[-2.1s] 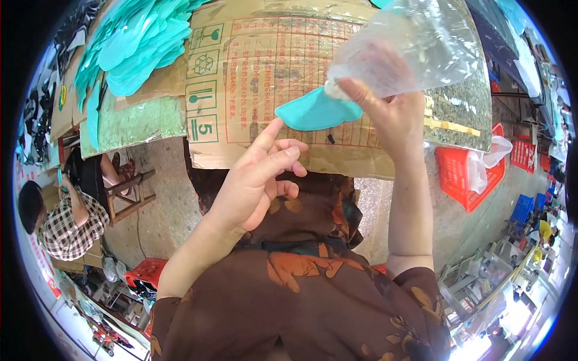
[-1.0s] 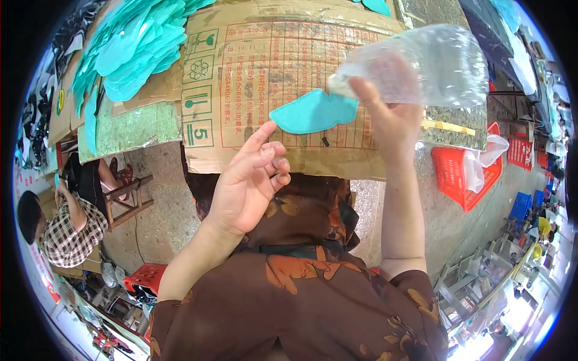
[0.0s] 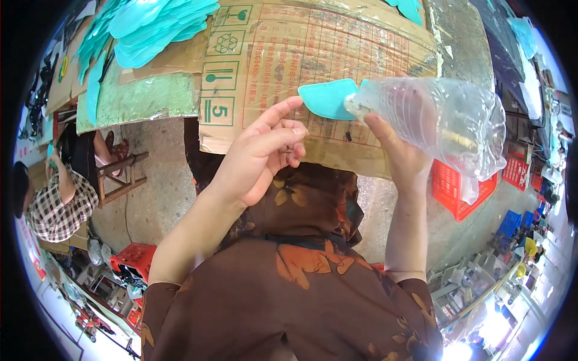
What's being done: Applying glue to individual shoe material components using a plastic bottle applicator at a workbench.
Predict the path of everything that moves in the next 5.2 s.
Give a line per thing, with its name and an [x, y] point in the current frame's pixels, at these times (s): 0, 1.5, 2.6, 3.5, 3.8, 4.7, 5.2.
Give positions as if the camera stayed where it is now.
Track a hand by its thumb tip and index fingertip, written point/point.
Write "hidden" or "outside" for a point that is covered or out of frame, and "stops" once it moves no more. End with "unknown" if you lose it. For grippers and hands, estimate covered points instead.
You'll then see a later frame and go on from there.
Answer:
clear plastic glue bottle: [433, 117] [485, 133] [478, 133] [467, 123] [474, 129] [419, 107] [421, 113]
teal notched shoe piece: [334, 98] outside hidden hidden hidden hidden hidden
teal notched shoe piece: hidden hidden outside [349, 14] [347, 103] [324, 107] [324, 107]
left hand: [297, 131]/[302, 106] outside outside outside [317, 84]/[322, 74] [317, 122]/[316, 97] [324, 117]/[325, 105]
right hand: [363, 120]/[393, 86] [482, 127]/[481, 114] [467, 127]/[475, 115] [448, 111]/[454, 103] [461, 117]/[472, 111] [356, 119]/[381, 86] [372, 115]/[398, 89]

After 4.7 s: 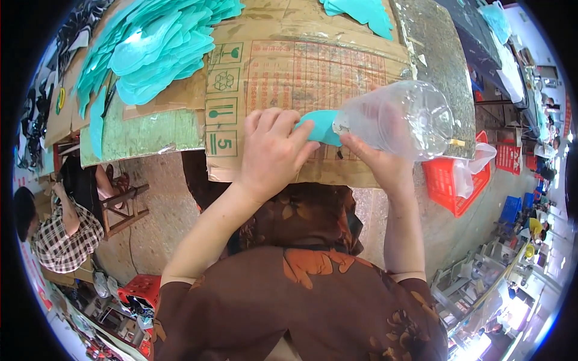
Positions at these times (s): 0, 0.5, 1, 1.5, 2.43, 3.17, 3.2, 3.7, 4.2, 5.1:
clear plastic glue bottle: [399, 120] [402, 124] [339, 126] [333, 108] [346, 97] [358, 90] [358, 91] [384, 107] [369, 129] [411, 159]
left hand: [312, 145]/[309, 123] [317, 139]/[317, 129] [286, 153]/[286, 144] [282, 160]/[280, 151] [258, 153]/[272, 138] [242, 154]/[253, 138] [247, 153]/[261, 137] [244, 150]/[258, 131] [249, 146]/[251, 126] [241, 144]/[253, 126]
right hand: [346, 139]/[365, 106] [359, 133]/[379, 106] [335, 141]/[354, 100] [336, 131]/[355, 94] [333, 128]/[349, 89] [326, 126]/[344, 93] [324, 125]/[342, 92] [334, 134]/[347, 102] [314, 139]/[330, 99] [363, 151]/[392, 115]

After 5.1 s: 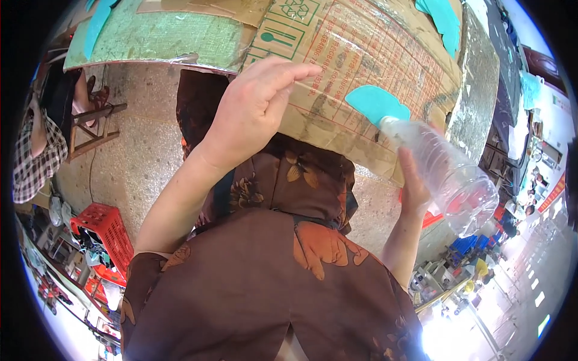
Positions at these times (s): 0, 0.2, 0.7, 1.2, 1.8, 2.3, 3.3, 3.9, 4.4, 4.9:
clear plastic glue bottle: [443, 171] [449, 165] [447, 160] [450, 148] [452, 117] [456, 121] [460, 135] [464, 146] [469, 125] [455, 160]
left hand: [290, 85]/[315, 71] [292, 86]/[314, 68] [298, 89]/[311, 75] [294, 87]/[306, 76] [295, 93]/[308, 81] [286, 88]/[298, 77] [302, 98]/[315, 87] [334, 119]/[349, 106] [354, 134]/[372, 109] [358, 125]/[383, 93]
right hand: [405, 145]/[438, 125] [407, 141]/[437, 123] [402, 137]/[431, 118] [401, 133]/[428, 114] [392, 105]/[422, 84] [403, 105]/[427, 89] [412, 122]/[435, 110] [427, 129]/[448, 120] [430, 117]/[445, 104] [421, 148]/[438, 129]

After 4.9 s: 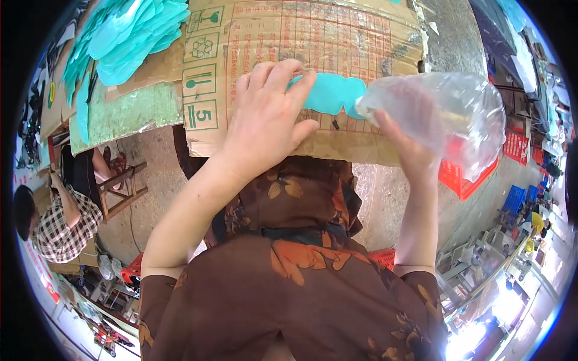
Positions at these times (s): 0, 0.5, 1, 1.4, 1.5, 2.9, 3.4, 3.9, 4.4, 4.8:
clear plastic glue bottle: [435, 113] [416, 134] [442, 132] [443, 109] [437, 94] [424, 64] [453, 131] [468, 151] [460, 145] [460, 144]
teal notched shoe piece: [332, 94] [332, 94] [332, 94] [332, 94] [332, 94] [332, 94] [332, 94] [332, 94] [332, 94] [312, 79]
left hand: [308, 121]/[312, 77] [306, 115]/[308, 73] [295, 114]/[294, 71] [309, 116]/[316, 76] [315, 117]/[323, 78] [291, 93]/[292, 68] [276, 86]/[277, 73] [361, 120]/[375, 98] [371, 117]/[380, 109] [376, 117]/[386, 109]
right hand: [383, 116]/[402, 85] [368, 124]/[392, 87] [386, 121]/[411, 92] [383, 109]/[406, 84] [376, 98]/[399, 74] [362, 83]/[385, 56] [406, 129]/[425, 101] [467, 154]/[464, 132] [452, 142]/[453, 122] [450, 140]/[452, 122]

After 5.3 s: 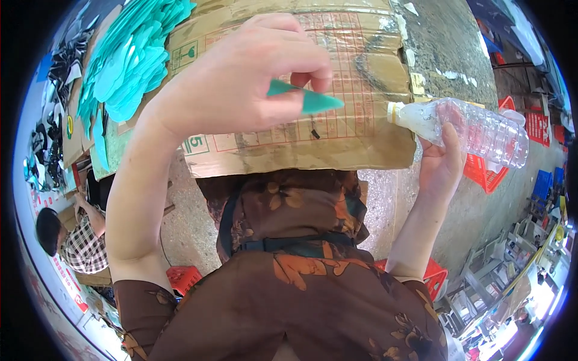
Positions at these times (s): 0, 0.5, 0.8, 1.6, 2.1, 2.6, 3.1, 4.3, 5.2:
clear plastic glue bottle: [462, 129] [469, 119] [445, 94] [403, 44] [258, 93] [370, 67] [454, 50] [378, 89] [366, 68]
teal notched shoe piece: [305, 99] [299, 79] [285, 105] [288, 109] stops
left hand: [285, 88]/[306, 85] [260, 74]/[265, 69] [248, 117]/[259, 113] [266, 146]/[263, 122] [249, 152]/[245, 135] [216, 147]/[221, 135] [213, 143]/[219, 132] [257, 157]/[254, 147] [254, 151]/[256, 139]
right hand: [447, 126]/[453, 108] [453, 115]/[457, 93] [394, 94]/[420, 59] [341, 82]/[357, 47] [278, 120]/[289, 81] [303, 104]/[319, 48] [373, 83]/[399, 33] [319, 115]/[338, 77] [316, 99]/[330, 61]

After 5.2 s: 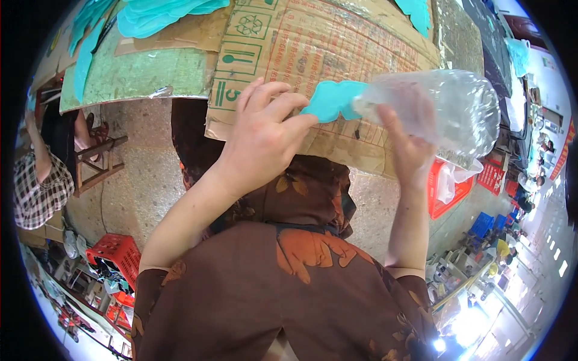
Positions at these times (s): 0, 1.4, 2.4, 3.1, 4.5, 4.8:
clear plastic glue bottle: [432, 108] [450, 110] [421, 83] [403, 109] [379, 174] [399, 126]
left hand: [299, 130]/[309, 119] [280, 121]/[284, 111] [281, 144]/[280, 128] [297, 158]/[297, 135] [284, 142]/[294, 126] [252, 123]/[264, 112]
right hand: [382, 109]/[403, 86] [407, 105]/[426, 91] [357, 88]/[380, 66] [344, 102]/[363, 71] [338, 147]/[368, 105] [336, 120]/[358, 82]

